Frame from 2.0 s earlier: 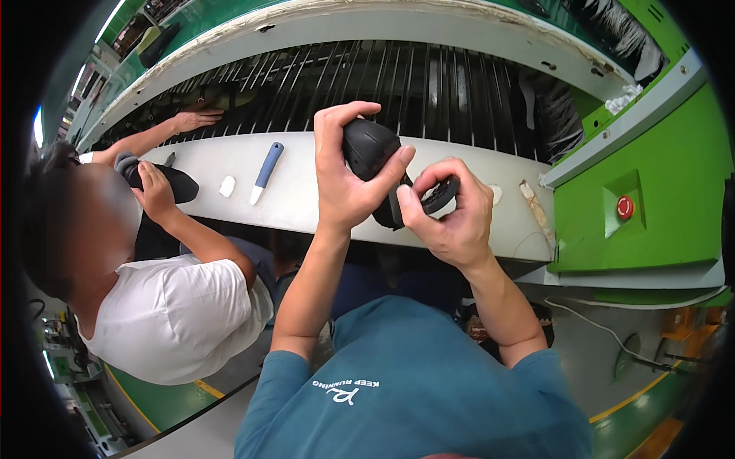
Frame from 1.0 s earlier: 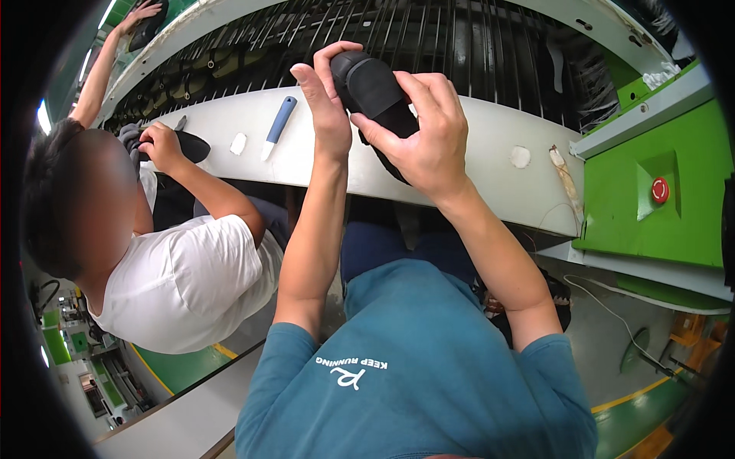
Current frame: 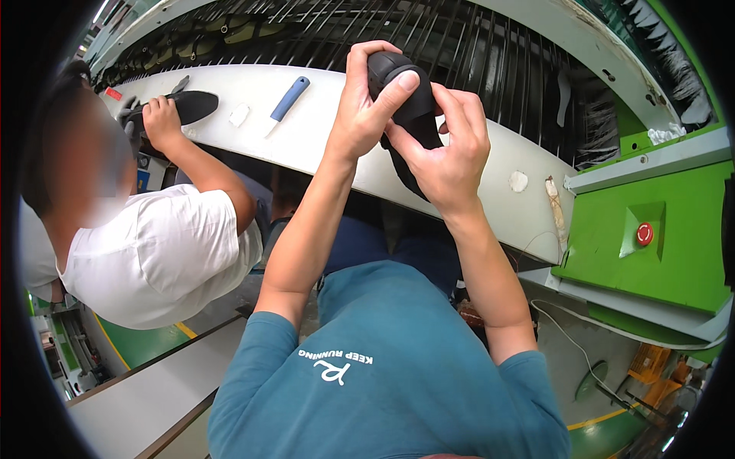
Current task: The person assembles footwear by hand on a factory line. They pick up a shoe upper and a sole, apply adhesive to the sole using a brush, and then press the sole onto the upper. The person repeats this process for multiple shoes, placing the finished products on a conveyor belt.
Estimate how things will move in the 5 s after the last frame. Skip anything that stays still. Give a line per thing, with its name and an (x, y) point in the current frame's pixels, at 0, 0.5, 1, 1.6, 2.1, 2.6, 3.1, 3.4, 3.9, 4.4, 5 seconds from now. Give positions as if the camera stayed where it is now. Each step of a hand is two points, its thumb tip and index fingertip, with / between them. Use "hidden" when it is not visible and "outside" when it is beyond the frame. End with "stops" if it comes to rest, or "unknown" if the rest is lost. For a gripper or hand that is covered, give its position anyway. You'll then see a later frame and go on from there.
black and olive shoe with sole: (410, 115) (411, 113) (400, 120) (419, 140) (417, 156) (395, 157) (384, 181) (384, 181) (400, 167) (398, 165) (413, 162)
left hand: (416, 80)/(394, 53) (423, 91)/(400, 58) (412, 103)/(390, 63) (440, 134)/(416, 69) (426, 132)/(414, 86) (350, 129)/(350, 105) (346, 194)/(335, 163) (351, 189)/(337, 162) (362, 166)/(350, 142) (390, 164)/(352, 137) (390, 150)/(363, 121)
right hand: (390, 125)/(428, 90) (399, 131)/(433, 88) (395, 151)/(421, 93) (438, 133)/(450, 102) (431, 129)/(455, 99) (411, 156)/(426, 133) (370, 194)/(379, 185) (370, 192)/(381, 182) (425, 186)/(436, 169) (418, 173)/(432, 165) (439, 160)/(442, 145)

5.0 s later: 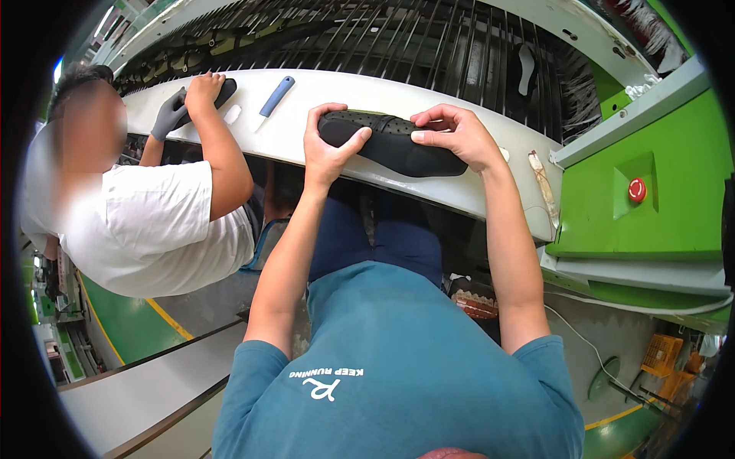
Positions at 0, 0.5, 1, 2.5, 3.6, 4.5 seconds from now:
black and olive shoe with sole: (392, 142) (393, 145) (399, 141) (389, 109) (409, 133) (430, 127)
left hand: (368, 132)/(342, 108) (370, 139)/(341, 114) (377, 130)/(346, 110) (393, 133)/(353, 84) (392, 140)/(389, 121) (411, 128)/(404, 114)
right hand: (416, 138)/(419, 125) (427, 144)/(428, 134) (433, 133)/(436, 129) (387, 119)/(393, 50) (422, 138)/(444, 136) (446, 142)/(459, 135)

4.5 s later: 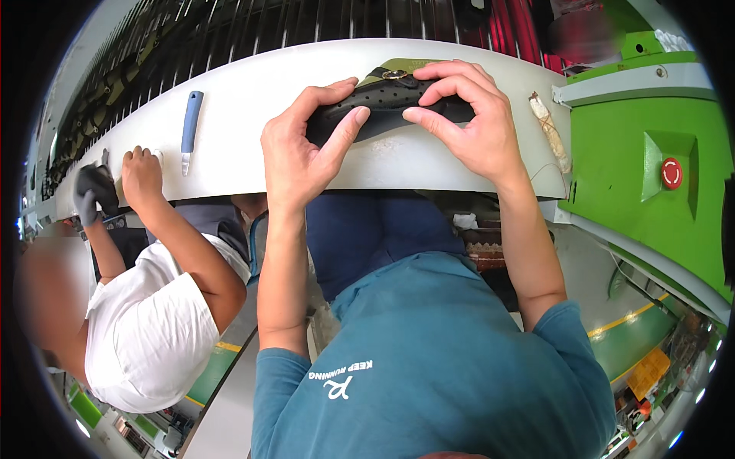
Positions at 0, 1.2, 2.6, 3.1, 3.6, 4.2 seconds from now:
black and olive shoe with sole: (388, 101) (401, 97) (390, 87) (405, 89) (402, 90) (400, 78)
left hand: (362, 112)/(347, 94) (382, 113)/(343, 92) (386, 95)/(337, 92) (395, 98)/(342, 93) (384, 97)/(332, 99) (356, 83)/(326, 86)
right hand: (416, 114)/(432, 102) (422, 112)/(442, 94) (405, 98)/(422, 76) (421, 110)/(431, 78) (429, 104)/(440, 75) (434, 64)/(462, 33)

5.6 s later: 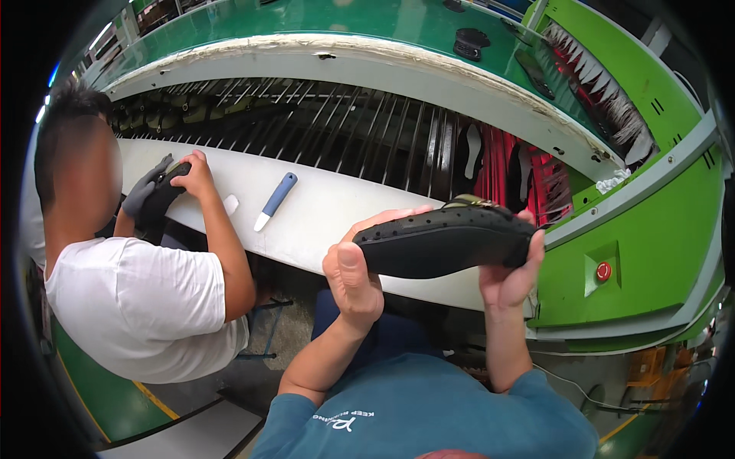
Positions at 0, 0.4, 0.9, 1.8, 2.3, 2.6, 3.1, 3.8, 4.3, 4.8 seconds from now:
black and olive shoe with sole: (448, 239) (471, 3) (410, 21) (410, 21) (410, 21) (410, 21) (410, 21) hidden hidden hidden
black and olive shoe upper: (517, 174) (517, 174) (517, 174) (506, 163) (496, 175) (423, 203) (444, 222) (432, 234) (422, 236) (420, 228)
black rubber sole: hidden hidden hidden hidden (509, 168) (441, 187) (485, 237) (493, 222) (457, 246) (429, 260)
left hand: (341, 243)/(402, 206) (408, 246)/(401, 229) (404, 245)/(400, 239) (402, 240)/(399, 239) (407, 233)/(401, 222) (420, 185)/(392, 160) (466, 222)/(464, 203) (452, 220)/(451, 194) (433, 203)/(439, 189) (348, 199)/(440, 196)
right hand: (546, 234)/(526, 211) outside (548, 87)/(551, 64) (500, 193)/(513, 180) (493, 187)/(505, 178) (438, 247)/(455, 225) (471, 243)/(470, 213) (490, 246)/(460, 239) (460, 262)/(445, 246) (437, 263)/(422, 265)

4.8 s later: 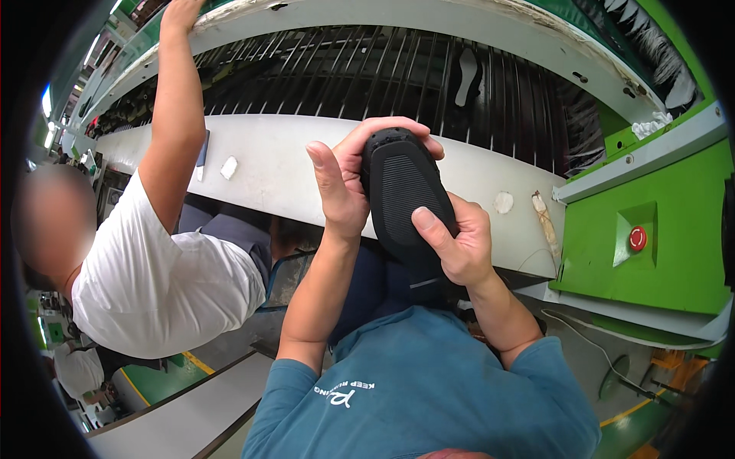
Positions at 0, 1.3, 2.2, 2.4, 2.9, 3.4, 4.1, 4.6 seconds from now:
black and olive shoe upper: (385, 172) (385, 152) (383, 183) (383, 182) (380, 166) (392, 168) (400, 179) (396, 185)
black rubber sole: (411, 209) (410, 215) (410, 225) (409, 227) (403, 218) (421, 157) (428, 160) (423, 172)
left hand: (286, 149)/(418, 131) (384, 171)/(416, 136) (402, 190)/(421, 160) (405, 193)/(421, 165) (395, 167)/(418, 138) (349, 97)/(413, 96) (368, 102)/(418, 105) (359, 120)/(408, 113)
right hand: (418, 213)/(407, 214) (416, 216)/(405, 213) (417, 235)/(409, 233) (414, 239)/(409, 235) (409, 225)/(411, 213) (394, 128)/(416, 136) (406, 136)/(429, 144) (400, 164)/(423, 161)

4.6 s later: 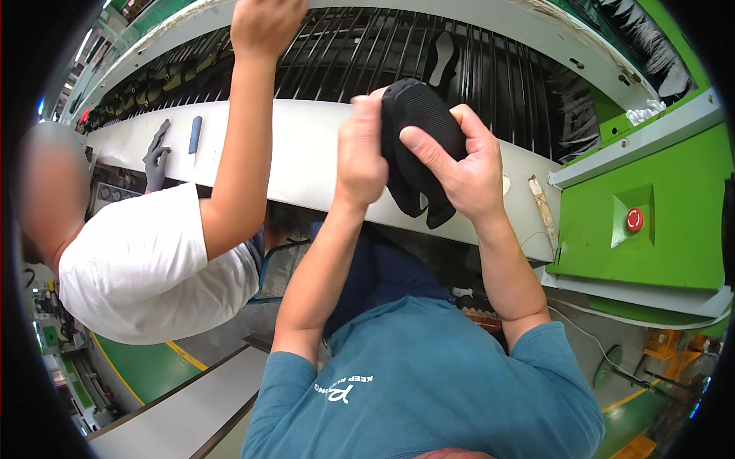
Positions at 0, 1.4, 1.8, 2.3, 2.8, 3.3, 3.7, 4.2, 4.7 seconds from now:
black and olive shoe upper: (400, 161) (345, 204) (388, 205) (411, 206) (422, 179) (428, 189) (360, 169) (411, 160) (386, 138)
black rubber sole: (427, 147) (365, 231) (409, 222) (449, 246) (476, 223) (448, 203) (370, 165) (458, 186) (447, 194)
left hand: (365, 93)/(411, 90) (337, 209)/(347, 182) (415, 240)/(406, 175) (449, 255)/(452, 202) (485, 248)/(481, 197) (470, 210)/(458, 151) (301, 136)/(318, 125) (387, 146)/(347, 126) (418, 130)/(385, 82)
right hand: (405, 138)/(426, 137) (370, 212)/(397, 209) (411, 221)/(408, 155) (446, 251)/(425, 183) (470, 250)/(457, 178) (455, 212)/(466, 165) (451, 213)/(447, 173) (446, 132)/(462, 114) (446, 174)/(464, 172)

